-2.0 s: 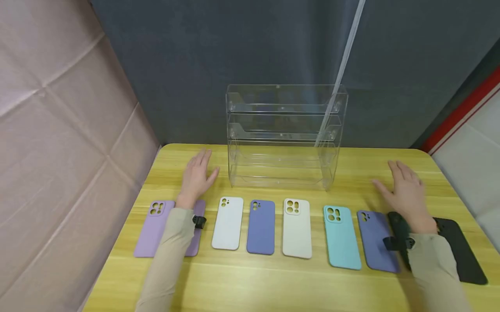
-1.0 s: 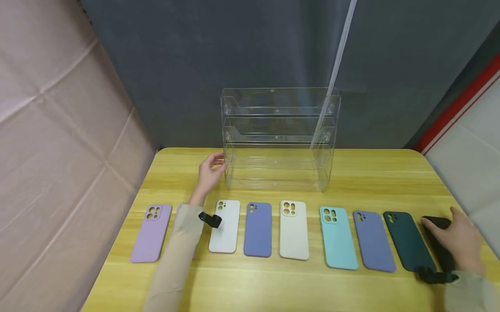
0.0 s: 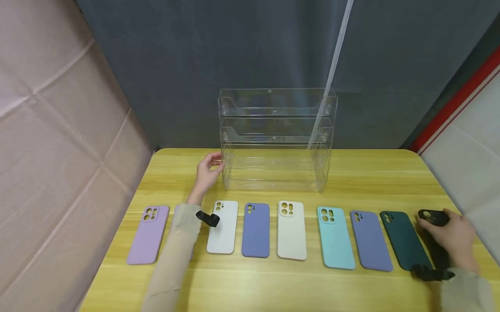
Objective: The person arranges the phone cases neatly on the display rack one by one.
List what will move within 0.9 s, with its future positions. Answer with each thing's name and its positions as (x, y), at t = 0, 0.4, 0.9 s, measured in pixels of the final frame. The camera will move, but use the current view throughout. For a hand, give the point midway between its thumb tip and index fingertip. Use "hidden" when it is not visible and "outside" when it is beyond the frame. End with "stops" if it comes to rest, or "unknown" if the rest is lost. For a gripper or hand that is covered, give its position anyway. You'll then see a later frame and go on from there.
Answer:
black phone case: (441, 240) (439, 227) (420, 206)
right hand: (438, 216) (439, 201) (421, 183)

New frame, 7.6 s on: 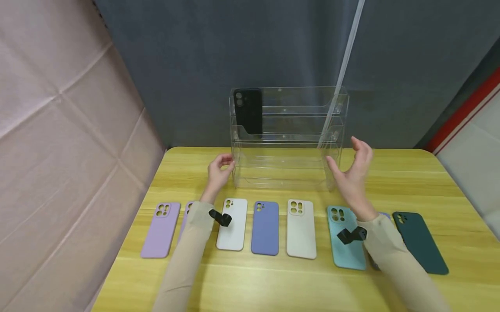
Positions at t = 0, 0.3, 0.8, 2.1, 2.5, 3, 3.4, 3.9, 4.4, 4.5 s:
dark green phone case: (420, 243) (420, 243) (420, 243) (418, 242) (415, 239) (412, 224) (408, 208) (402, 191) (391, 171) (387, 167)
right hand: (342, 147) (362, 163) (395, 188) (417, 225) (414, 222) (412, 206) (409, 190) (404, 172) (391, 150) (387, 147)

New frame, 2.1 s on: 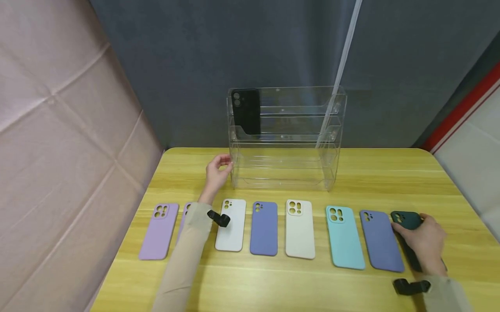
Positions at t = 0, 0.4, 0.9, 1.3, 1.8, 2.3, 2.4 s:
dark green phone case: (416, 241) (413, 238) (410, 223) (406, 208) (400, 191) (389, 171) (385, 167)
right hand: (415, 224) (412, 221) (410, 205) (407, 190) (402, 171) (388, 150) (385, 147)

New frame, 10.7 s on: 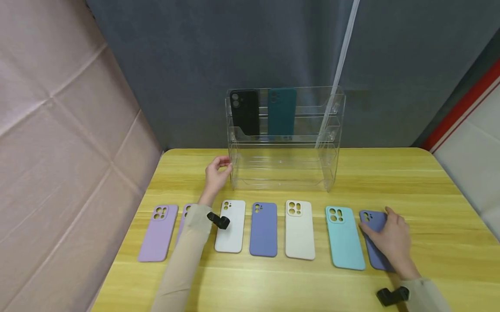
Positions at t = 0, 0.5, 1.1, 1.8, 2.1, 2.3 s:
periwinkle blue phone case: (380, 240) (380, 241) (380, 230) (368, 205) (359, 190) (354, 183)
right hand: (379, 219) (378, 222) (380, 211) (368, 186) (359, 171) (353, 163)

